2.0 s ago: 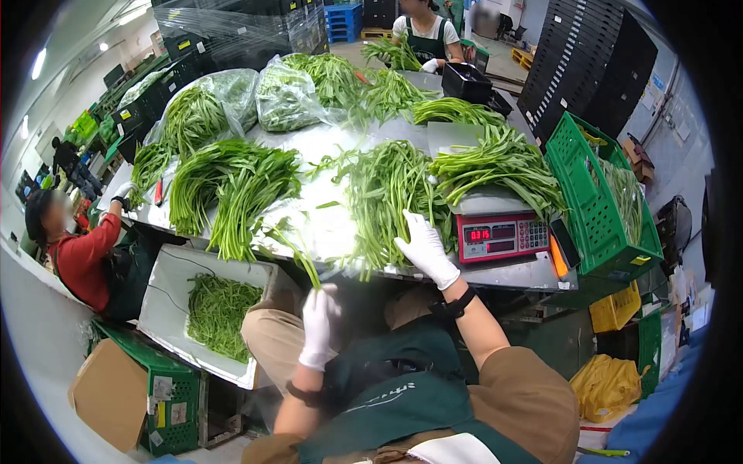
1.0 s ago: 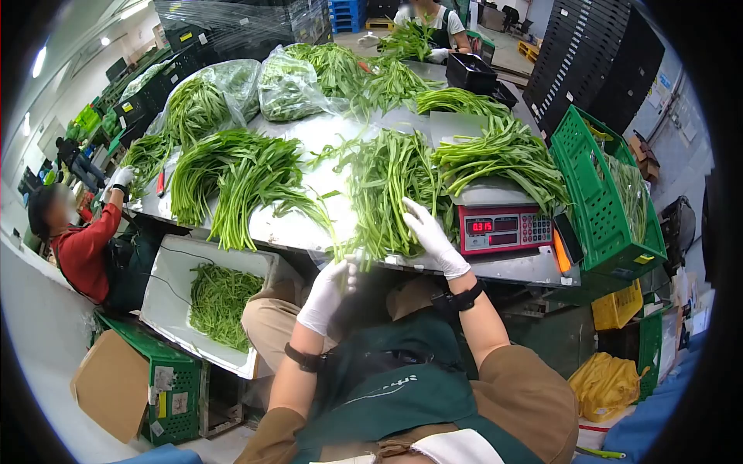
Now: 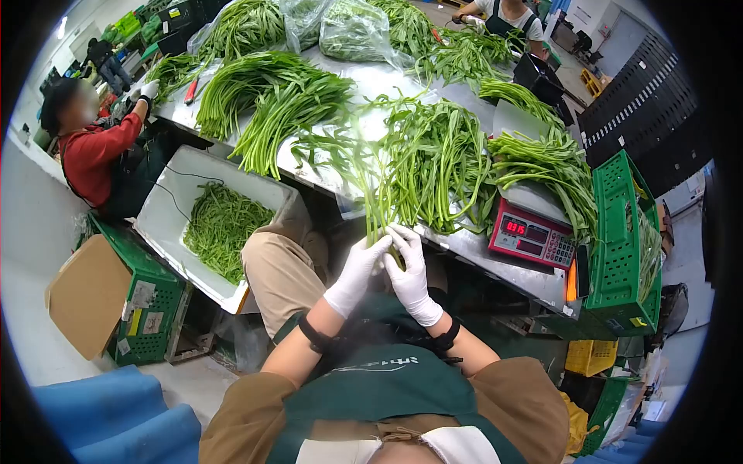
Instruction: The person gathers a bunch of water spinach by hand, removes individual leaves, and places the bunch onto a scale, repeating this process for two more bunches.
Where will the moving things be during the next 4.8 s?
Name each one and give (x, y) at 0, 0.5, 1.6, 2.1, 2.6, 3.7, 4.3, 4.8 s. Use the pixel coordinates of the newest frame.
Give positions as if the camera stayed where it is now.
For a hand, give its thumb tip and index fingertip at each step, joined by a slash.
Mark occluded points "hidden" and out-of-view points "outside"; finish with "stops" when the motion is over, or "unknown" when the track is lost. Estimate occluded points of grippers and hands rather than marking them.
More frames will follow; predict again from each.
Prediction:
bunch of water spinach: (362, 186) (362, 191) (375, 192) (381, 195) (378, 191) (387, 186) (392, 183) (398, 186)
left hand: (387, 238)/(393, 232) (382, 253)/(379, 238) (377, 259)/(383, 246) (387, 264)/(387, 243) (381, 257)/(384, 249) (382, 255)/(385, 252) (360, 242)/(377, 241) (389, 247)/(405, 248)
right hand: (390, 254)/(393, 227) (397, 239)/(403, 219) (391, 220)/(392, 211) (391, 259)/(395, 258) (334, 249)/(317, 240) (388, 245)/(394, 242) (320, 204)/(325, 192) (447, 206)/(449, 203)

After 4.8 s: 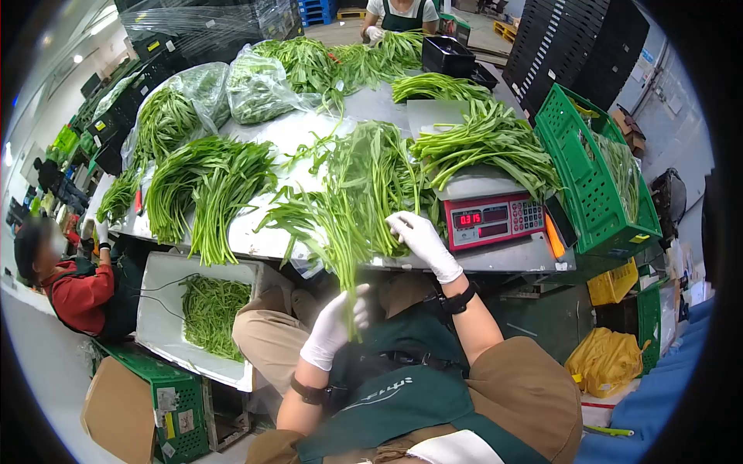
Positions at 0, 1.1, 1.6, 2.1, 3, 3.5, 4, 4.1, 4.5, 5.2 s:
bunch of water spinach: (334, 234) (281, 253) (278, 260) (294, 255) (299, 250) (295, 247) (288, 247) (291, 250) (300, 248) (297, 247)
left hand: (347, 293)/(365, 287) (325, 291)/(331, 283) (309, 288)/(320, 287) (329, 294)/(340, 290) (340, 283)/(346, 276) (337, 272)/(339, 261) (328, 275)/(333, 265) (331, 282)/(334, 266) (338, 294)/(344, 277) (332, 284)/(336, 276)
right hand: (389, 232)/(391, 227) (346, 270)/(339, 263) (336, 310)/(334, 305) (354, 260)/(352, 258) (418, 215)/(419, 195) (361, 283)/(353, 269) (403, 243)/(409, 208) (408, 247)/(415, 209) (300, 308)/(286, 293) (403, 241)/(400, 235)

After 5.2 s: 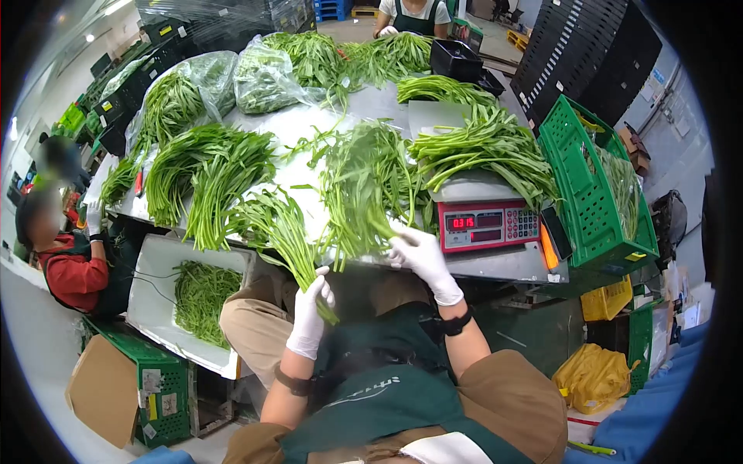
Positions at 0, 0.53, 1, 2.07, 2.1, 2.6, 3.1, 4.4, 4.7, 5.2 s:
bunch of water spinach: (288, 238) (289, 242) (281, 245) (297, 253) (294, 253) (280, 251) (287, 253) (298, 253) (290, 247) (290, 250)
left hand: (320, 277)/(325, 269) (324, 279)/(330, 273) (318, 287)/(326, 280) (336, 296)/(346, 292) (334, 296)/(345, 292) (321, 280)/(328, 270) (327, 285)/(329, 281) (343, 294)/(346, 289) (321, 283)/(334, 282) (320, 295)/(332, 293)
right hand: (393, 239)/(391, 233) (363, 258)/(357, 245) (306, 286)/(297, 260) (379, 223)/(383, 215) (378, 221)/(381, 213) (332, 300)/(334, 285) (337, 289)/(335, 284) (341, 287)/(350, 284) (384, 255)/(392, 259) (317, 249)/(322, 232)

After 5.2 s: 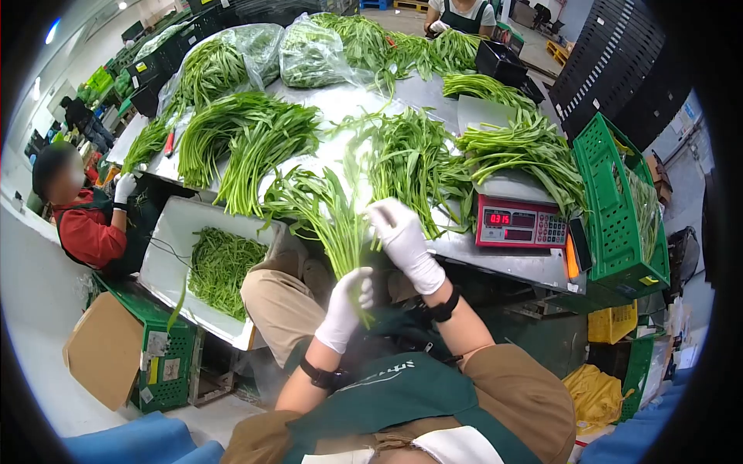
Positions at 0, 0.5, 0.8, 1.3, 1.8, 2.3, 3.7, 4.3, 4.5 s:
bunch of water spinach: (332, 223) (332, 220) (319, 213) (324, 208) (318, 213) (329, 216) (321, 206) (325, 220) (326, 220)
left hand: (357, 271)/(368, 271) (360, 268)/(372, 267) (349, 256)/(361, 253) (354, 242)/(358, 237) (346, 250)/(353, 250) (358, 260)/(363, 261) (348, 257)/(351, 244) (348, 270)/(354, 264) (349, 269)/(354, 265)
right hand: (365, 223)/(371, 207) (403, 214)/(408, 210) (441, 161)/(438, 157) (373, 255)/(373, 245) (416, 229)/(412, 228) (360, 243)/(361, 247) (272, 282)/(244, 248) (371, 278)/(364, 283) (368, 281)/(366, 283)

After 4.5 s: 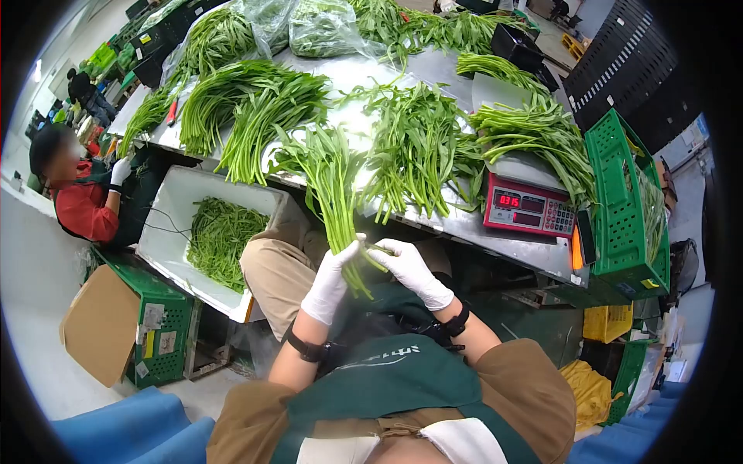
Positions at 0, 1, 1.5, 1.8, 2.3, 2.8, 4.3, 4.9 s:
bunch of water spinach: (331, 189) (331, 191) (335, 188) (333, 187) (321, 183) (318, 191) (315, 188) (304, 187)
left hand: (353, 242)/(359, 237) (373, 252)/(367, 241) (373, 250)/(370, 244) (369, 237)/(370, 229) (356, 241)/(355, 230) (349, 243)/(351, 235) (348, 248)/(350, 239) (331, 246)/(336, 235)
right hand: (372, 254)/(370, 257) (368, 231)/(367, 210) (379, 237)/(383, 240) (384, 214)/(386, 214) (340, 184)/(343, 167) (436, 157)/(429, 151) (445, 96)/(436, 82) (414, 98)/(411, 99)

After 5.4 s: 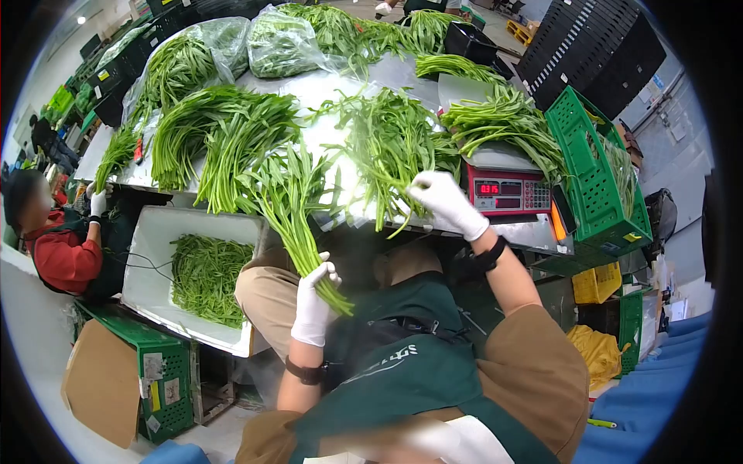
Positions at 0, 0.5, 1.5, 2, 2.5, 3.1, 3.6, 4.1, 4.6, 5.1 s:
bunch of water spinach: (289, 211) (289, 216) (290, 211) (291, 209) (284, 203) (298, 202) (307, 190) (307, 208) (298, 204) (303, 200)
single water spinach stalk: (389, 180) (249, 109) hidden hidden hidden hidden hidden hidden hidden hidden
single water spinach stalk: hidden hidden hidden hidden hidden (388, 156) (395, 166) (398, 93) hidden hidden
right hand: (410, 191)/(417, 190) (235, 147)/(242, 144) (401, 141)/(400, 138) (387, 35)/(385, 25) (279, 248)/(272, 242) (406, 178)/(404, 178) (411, 217)/(410, 208) (384, 200)/(389, 189) (313, 202)/(311, 199) (360, 182)/(361, 179)

